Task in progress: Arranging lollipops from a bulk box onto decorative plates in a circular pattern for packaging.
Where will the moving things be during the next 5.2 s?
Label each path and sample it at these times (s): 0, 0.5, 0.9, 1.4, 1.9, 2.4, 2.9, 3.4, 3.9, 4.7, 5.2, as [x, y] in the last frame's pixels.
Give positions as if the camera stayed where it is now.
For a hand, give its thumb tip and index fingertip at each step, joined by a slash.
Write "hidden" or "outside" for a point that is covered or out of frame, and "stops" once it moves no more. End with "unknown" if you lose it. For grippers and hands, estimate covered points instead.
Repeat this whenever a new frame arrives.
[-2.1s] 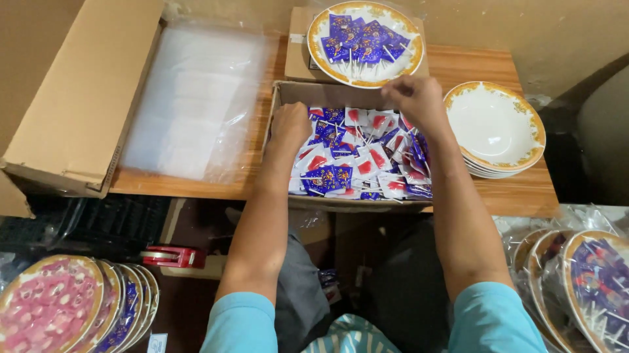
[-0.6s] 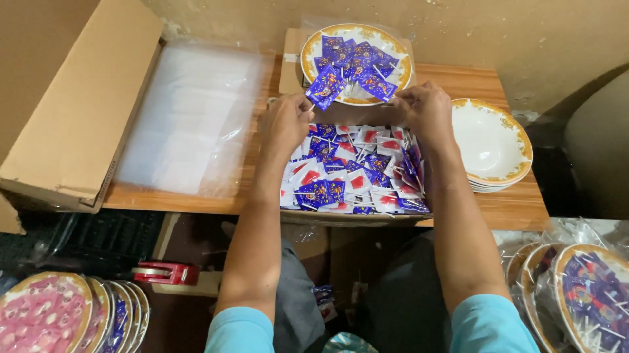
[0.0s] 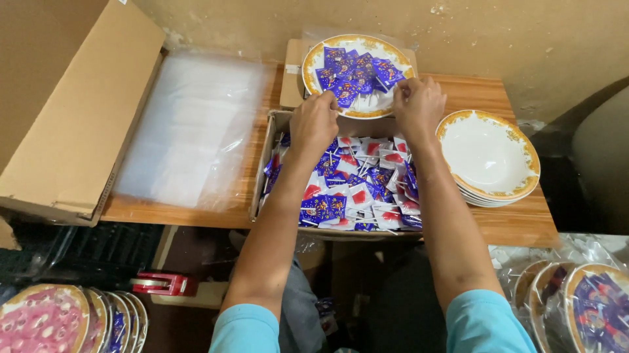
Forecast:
purple-wrapped lollipop: [342, 94] [332, 85] [336, 79] [335, 75] [334, 74] hidden hidden hidden hidden hidden hidden
purple-wrapped lollipop: [388, 76] [365, 89] [388, 74] [380, 73] [375, 71] hidden hidden hidden hidden hidden hidden
purple-wrapped lollipop: hidden hidden hidden hidden hidden hidden hidden hidden hidden [394, 79] [373, 68]
left hand: [334, 113]/[335, 111] [319, 103]/[323, 98] [325, 98]/[326, 95] [325, 90]/[325, 87] [349, 85]/[342, 91] [326, 77]/[328, 65] [323, 78]/[316, 63] [363, 147]/[350, 144] [347, 155]/[345, 152] [329, 91]/[324, 86] [341, 87]/[342, 91]
right hand: [398, 91]/[399, 90] [382, 103]/[381, 98] [397, 86]/[399, 85] [391, 90]/[392, 87] [362, 90]/[371, 87] [342, 86]/[364, 63] [354, 87]/[376, 64] [399, 134]/[392, 129] [380, 153]/[381, 149] [421, 87]/[419, 91] [386, 78]/[386, 79]

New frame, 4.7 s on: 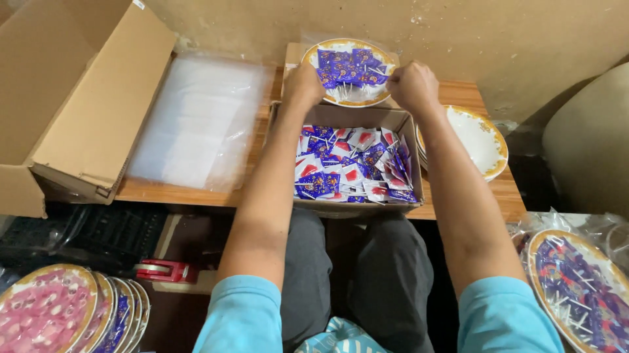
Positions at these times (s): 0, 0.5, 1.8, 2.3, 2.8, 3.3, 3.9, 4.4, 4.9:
purple-wrapped lollipop: [328, 76] [335, 75] [333, 65] [340, 68] hidden hidden hidden hidden hidden
purple-wrapped lollipop: [374, 76] [356, 70] [358, 69] [369, 71] hidden hidden hidden hidden hidden
purple-wrapped lollipop: hidden hidden hidden hidden hidden hidden hidden [293, 132] [325, 113]
left hand: [317, 87]/[313, 83] [328, 84]/[329, 88] [325, 65]/[319, 59] [333, 131]/[337, 131] [338, 134]/[338, 135] [340, 140]/[338, 139] [308, 142]/[309, 141] [287, 154]/[289, 156] [307, 129]/[308, 128]
right hand: [397, 84]/[396, 88] [368, 79]/[368, 81] [363, 70]/[369, 69] [365, 142]/[357, 142] [369, 118]/[370, 123] [372, 103]/[384, 103] [371, 123]/[371, 123] [361, 137]/[363, 133] [405, 138]/[406, 134]

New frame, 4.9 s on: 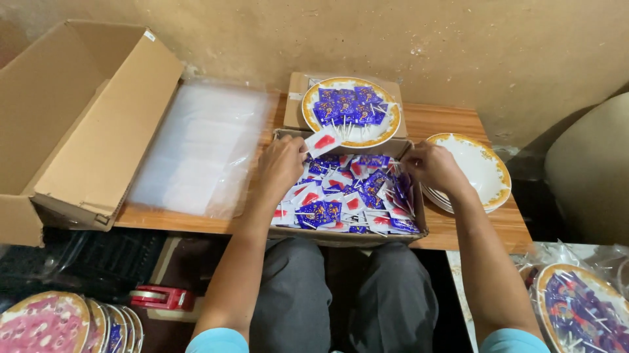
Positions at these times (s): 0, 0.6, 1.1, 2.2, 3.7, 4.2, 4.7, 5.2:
purple-wrapped lollipop: [322, 142] [323, 129] [341, 133] [322, 116] [322, 116] [322, 116] hidden hidden
purple-wrapped lollipop: [386, 165] [370, 119] [370, 114] [370, 119] [370, 119] [370, 119] hidden hidden
purple-wrapped lollipop: hidden hidden hidden hidden hidden [328, 166] [318, 138] [332, 127]
purple-wrapped lollipop: hidden hidden hidden hidden hidden [390, 179] [383, 142] [370, 122]
left hand: [304, 158]/[306, 157] [314, 141]/[313, 144] [332, 148]/[331, 148] [306, 130]/[305, 132] [338, 175]/[333, 176] [313, 182]/[313, 182] [303, 154]/[304, 155] [323, 143]/[324, 142]
right hand: [404, 167]/[404, 163] [404, 127]/[406, 122] [392, 116]/[394, 115] [398, 132]/[392, 129] [385, 192]/[387, 190] [398, 183]/[398, 182] [412, 155]/[415, 158] [387, 138]/[394, 142]

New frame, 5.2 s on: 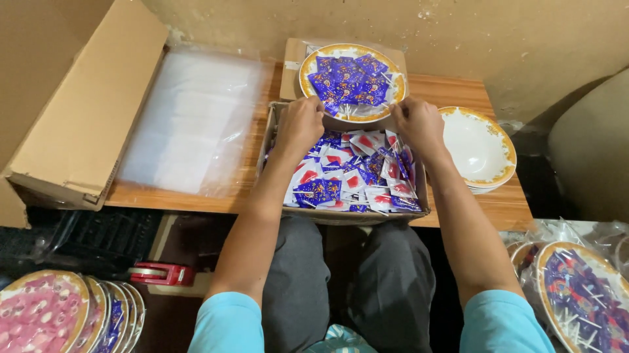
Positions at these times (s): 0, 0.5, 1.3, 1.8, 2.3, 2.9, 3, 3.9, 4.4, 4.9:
purple-wrapped lollipop: [331, 97] [343, 93] [345, 95] hidden hidden hidden hidden hidden hidden hidden
purple-wrapped lollipop: hidden hidden hidden hidden [311, 139] [359, 103] [361, 99] [324, 87] hidden hidden
purple-wrapped lollipop: hidden hidden hidden hidden [392, 128] [391, 88] [392, 83] hidden hidden hidden
left hand: [322, 114]/[323, 114] [328, 109]/[332, 109] [311, 137]/[309, 138] [336, 152]/[331, 148] [295, 158]/[298, 155] [344, 123]/[352, 119] [350, 118]/[355, 115] [312, 93]/[311, 87] [305, 91]/[291, 70] [318, 101]/[302, 64]
right hand: [390, 109]/[397, 114] [399, 89]/[404, 94] [384, 152]/[387, 149] [381, 160]/[384, 157] [416, 150]/[414, 152] [402, 105]/[401, 104] [403, 99]/[402, 99] [329, 107]/[362, 65] [381, 68]/[405, 52] [399, 104]/[412, 71]

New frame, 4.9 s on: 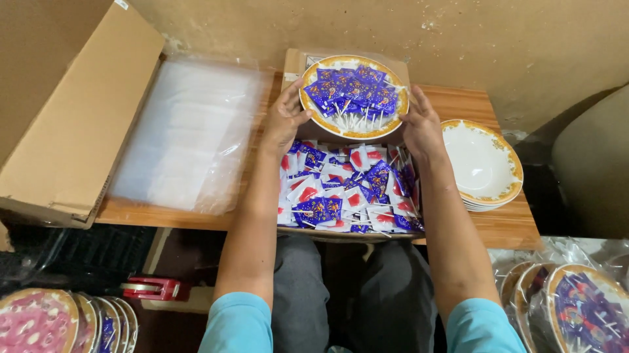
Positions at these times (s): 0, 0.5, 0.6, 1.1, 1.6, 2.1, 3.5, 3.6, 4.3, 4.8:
gold-rimmed white plate: [354, 97] [354, 99] [355, 99] [359, 101] [352, 98] [351, 90] [342, 84] stops
clear plastic bag: [354, 90] [354, 95] [355, 97] [359, 100] [353, 100] [353, 100] [341, 118] [341, 120] [347, 126] [347, 127]
left hand: [317, 117]/[301, 79] [313, 115]/[289, 96] [318, 121]/[284, 82] [318, 112]/[309, 93] [313, 104]/[317, 100] [316, 111]/[324, 107] [294, 153]/[297, 147] [296, 152]/[296, 147] [296, 165]/[295, 163] [296, 169]/[294, 169]
right hand: [401, 120]/[415, 86] [405, 114]/[426, 107] [398, 121]/[415, 108] [394, 129]/[404, 117] [370, 131]/[383, 120] [360, 120]/[372, 118] [401, 170]/[416, 146] [380, 172]/[426, 142] [389, 178]/[411, 148] [410, 163]/[410, 160]

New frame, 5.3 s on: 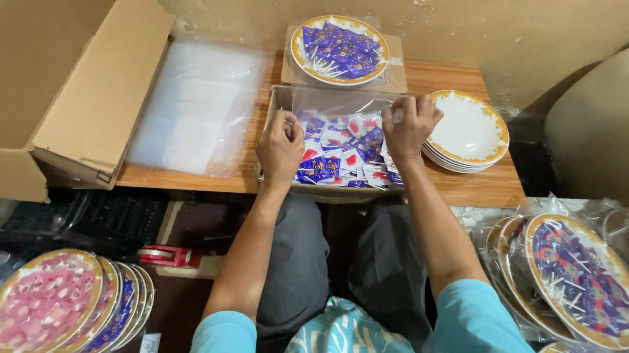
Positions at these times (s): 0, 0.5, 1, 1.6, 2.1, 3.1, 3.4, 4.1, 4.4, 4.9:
gold-rimmed white plate: [340, 50] [340, 50] [340, 50] [340, 50] [338, 56] [382, 77] [387, 91] [485, 117] [586, 196] [596, 276]
clear plastic bag: [342, 86] [343, 88] [343, 90] [341, 86] [339, 88] [381, 80] [385, 95] [486, 115] [585, 196] [591, 273]
left hand: [296, 126]/[294, 124] [303, 129]/[298, 126] [293, 134]/[296, 129] [287, 112]/[283, 94] [308, 56]/[300, 52] [333, 82]/[331, 69] [349, 69]/[348, 85] [437, 96]/[452, 94] [546, 161]/[550, 152] [569, 244]/[573, 223]
right hand: [391, 108]/[398, 110] [385, 123]/[405, 121] [398, 142]/[402, 139] [405, 114]/[406, 94] [377, 71]/[379, 61] [438, 74]/[402, 64] [454, 96]/[417, 80] [552, 123]/[537, 121] outside outside

